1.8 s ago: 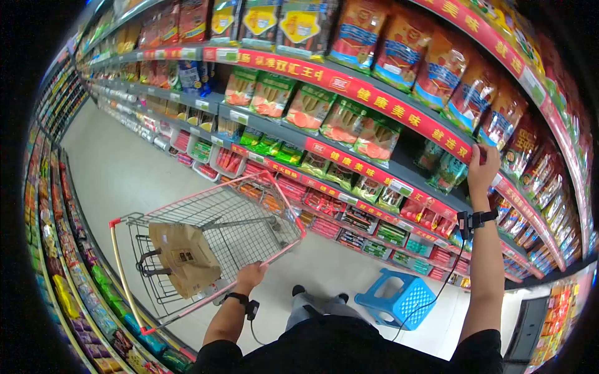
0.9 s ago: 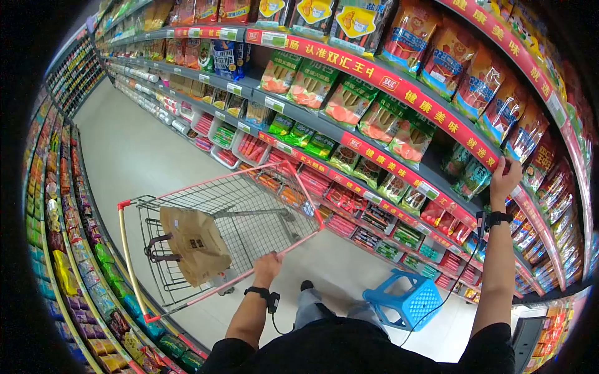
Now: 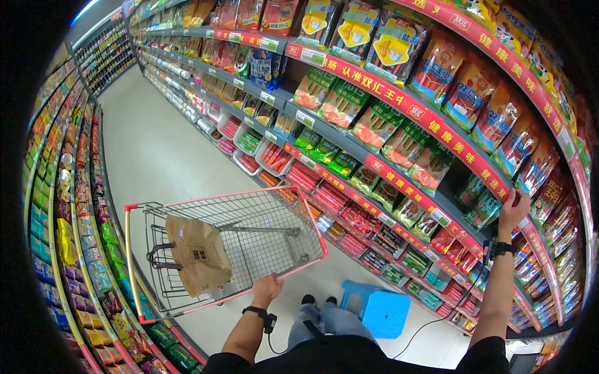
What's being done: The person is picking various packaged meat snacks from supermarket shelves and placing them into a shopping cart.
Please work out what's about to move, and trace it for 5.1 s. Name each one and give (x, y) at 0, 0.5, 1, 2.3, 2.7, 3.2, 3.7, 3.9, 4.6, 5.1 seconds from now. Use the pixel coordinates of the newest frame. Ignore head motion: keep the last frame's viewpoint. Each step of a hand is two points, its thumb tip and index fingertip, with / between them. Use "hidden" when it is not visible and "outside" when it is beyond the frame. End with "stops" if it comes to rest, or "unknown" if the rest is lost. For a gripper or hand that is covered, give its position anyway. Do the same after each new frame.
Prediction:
red-trimmed wire shopping cart: (229, 248) (222, 252) (224, 265) (215, 249) (172, 226) (149, 208) (157, 200) (161, 195) (150, 175) (139, 158)
left hand: (285, 278)/(275, 278) (283, 281)/(274, 282) (285, 288)/(278, 288) (264, 281)/(255, 286) (223, 245)/(223, 245) (200, 221)/(199, 220) (203, 217)/(201, 221) (204, 216)/(202, 221) (187, 194)/(185, 199) (170, 172)/(170, 178)
right hand: (515, 188)/(517, 191) (515, 195)/(517, 198) (518, 196)/(519, 197) (521, 196)/(523, 195) (439, 218)/(441, 210) (302, 263)/(302, 264) (298, 223)/(298, 225) (300, 213)/(300, 214) (260, 189)/(261, 190) (237, 186)/(236, 188)

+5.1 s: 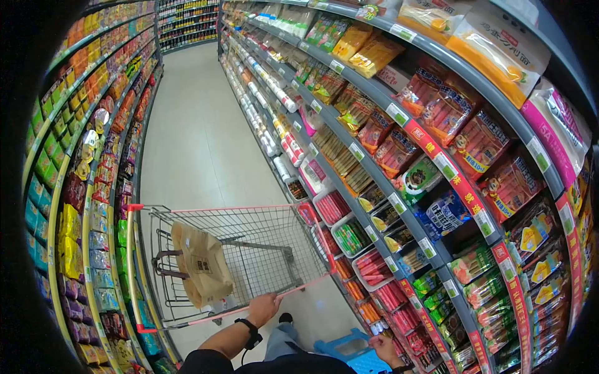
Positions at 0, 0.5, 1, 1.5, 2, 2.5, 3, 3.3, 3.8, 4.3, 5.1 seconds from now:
red-trimmed wire shopping cart: (232, 262) (226, 251) (222, 247) (224, 243) (224, 244) (225, 245) (254, 217) (274, 219) (251, 221) stops
black and yellow sausage pack: (548, 290) (548, 290) (548, 290) (548, 290) (548, 290) (548, 290) (548, 290) (548, 290) (548, 290) (548, 290) (557, 279)
left hand: (282, 299)/(276, 301) (269, 288)/(263, 290) (266, 284)/(261, 286) (268, 278)/(263, 281) (272, 280)/(268, 282) (276, 276)/(271, 278) (296, 263)/(288, 262) (355, 257)/(354, 249) (523, 285)/(528, 280) (552, 291)/(563, 272) (551, 291)/(562, 273)
right hand: (372, 342)/(370, 343) (361, 343)/(360, 344) (346, 337)/(346, 338) (354, 327)/(353, 328) (361, 330)/(361, 331) (369, 332)/(368, 332) (406, 324)/(403, 325) (469, 311)/(468, 309) (532, 306)/(534, 301) (555, 298)/(565, 291) (554, 296)/(565, 291)

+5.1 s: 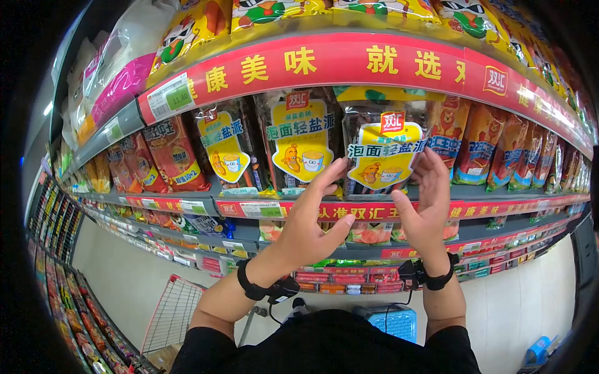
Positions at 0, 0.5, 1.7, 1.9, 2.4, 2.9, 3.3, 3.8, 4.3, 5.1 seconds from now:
black and yellow sausage pack: (385, 148) (402, 153) (374, 264) (291, 277) (216, 306) (181, 302) (173, 293) (163, 284) (158, 284) (181, 297)
left hand: (350, 217)/(339, 161) (351, 233)/(341, 179) (304, 310)/(304, 269) (261, 308)/(256, 272) (180, 303)/(187, 308) (149, 295)/(158, 303) (141, 282)/(150, 292) (139, 274)/(150, 284) (137, 273)/(148, 283) (177, 306)/(175, 300)
right hand: (395, 192)/(426, 148) (397, 201)/(430, 159) (343, 280)/(359, 250) (274, 291)/(278, 266) (206, 292)/(203, 303) (174, 287)/(176, 296) (170, 279)/(175, 283) (158, 269)/(162, 278) (155, 269)/(159, 279) (184, 293)/(187, 294)

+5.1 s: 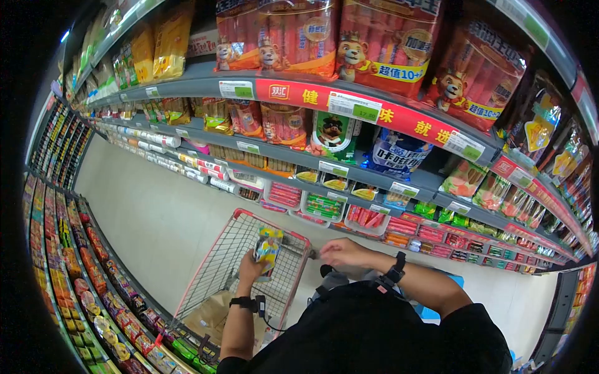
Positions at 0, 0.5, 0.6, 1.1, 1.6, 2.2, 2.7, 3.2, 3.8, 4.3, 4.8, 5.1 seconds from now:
black and yellow sausage pack: (267, 251) (278, 261) (285, 260) hidden hidden hidden hidden hidden (282, 280) stops
black and yellow sausage pack: (566, 159) (566, 159) (566, 159) (566, 159) (566, 159) (576, 146) (577, 205) (571, 233) (474, 241) (413, 266) (334, 263) (320, 256)
left hand: (265, 265)/(259, 257) (277, 269)/(271, 264) (278, 264)/(271, 259) (369, 214)/(371, 204) (552, 204)/(558, 181) (576, 175)/(578, 139) (573, 203)/(583, 188) (561, 232)/(572, 217) (469, 241)/(460, 223) (384, 249)/(383, 245) (311, 251)/(315, 241) (287, 248)/(293, 238)
right hand: (327, 255)/(322, 254) (371, 247)/(366, 246) (379, 246)/(374, 245) (449, 218)/(444, 213) (554, 196)/(554, 187) (577, 179)/(585, 160) (574, 202)/(585, 185) (566, 232)/(572, 206) (479, 240)/(467, 234) (417, 254)/(413, 259) (377, 262)/(362, 255) (358, 235)/(353, 232)

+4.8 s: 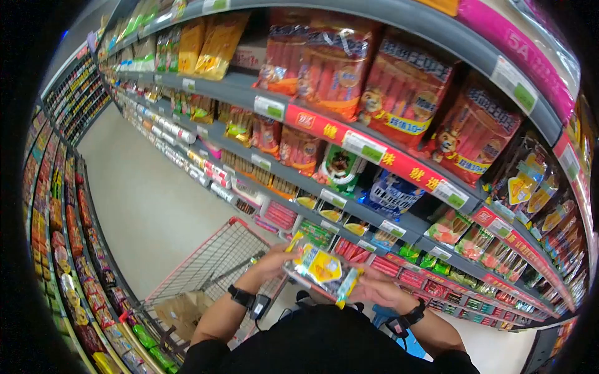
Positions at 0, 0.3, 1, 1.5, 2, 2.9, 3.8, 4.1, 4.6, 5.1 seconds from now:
black and yellow sausage pack: (323, 268) (320, 256) (304, 262) (261, 279) (246, 281) (262, 266) stops
blue sausage snack bag: (392, 194) (392, 194) (392, 194) (392, 194) (392, 194) (392, 194) (377, 211) (370, 236) (360, 253) (383, 266)
left hand: (303, 256)/(307, 250) (283, 247)/(289, 241) (255, 252)/(266, 253) (237, 277)/(234, 266) (230, 288)/(222, 280) (374, 205)/(373, 175) (382, 219)/(394, 195) (372, 239)/(382, 212) (362, 255)/(363, 237) (392, 260)/(393, 254)
right hand: (361, 276)/(349, 269) (348, 250)/(344, 247) (326, 254)/(323, 255) (284, 280)/(280, 274) (316, 276)/(313, 275) (414, 209)/(435, 189) (398, 235)/(409, 207) (390, 256)/(398, 226) (373, 260)/(376, 243) (404, 280)/(397, 272)

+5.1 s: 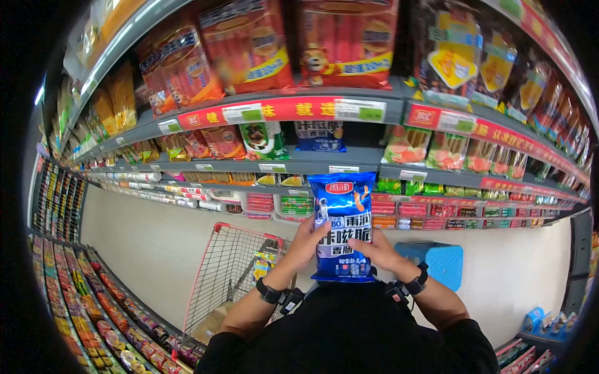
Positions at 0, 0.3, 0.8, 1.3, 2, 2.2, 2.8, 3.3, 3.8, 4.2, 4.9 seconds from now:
blue sausage snack bag: (343, 227) (380, 225) (432, 238) (441, 234) (448, 238) (453, 242) (453, 245) (443, 254) (443, 256) (443, 259) (419, 268)
left hand: (328, 224)/(333, 215) (387, 229)/(379, 215) (457, 242)/(441, 224) (485, 238)/(482, 239) (475, 252)/(466, 230) (480, 252)/(472, 231) (483, 253)/(476, 233) (469, 242)/(457, 237) (470, 245)/(459, 238) (470, 248)/(459, 240) (428, 253)/(424, 252)
right hand: (350, 240)/(345, 232) (409, 243)/(399, 228) (470, 270)/(465, 237) (498, 257)/(497, 247) (487, 249)/(479, 231) (490, 244)/(479, 234) (491, 243)/(477, 233) (485, 237)/(466, 234) (483, 240)/(464, 243) (483, 242)/(464, 246) (451, 250)/(436, 257)

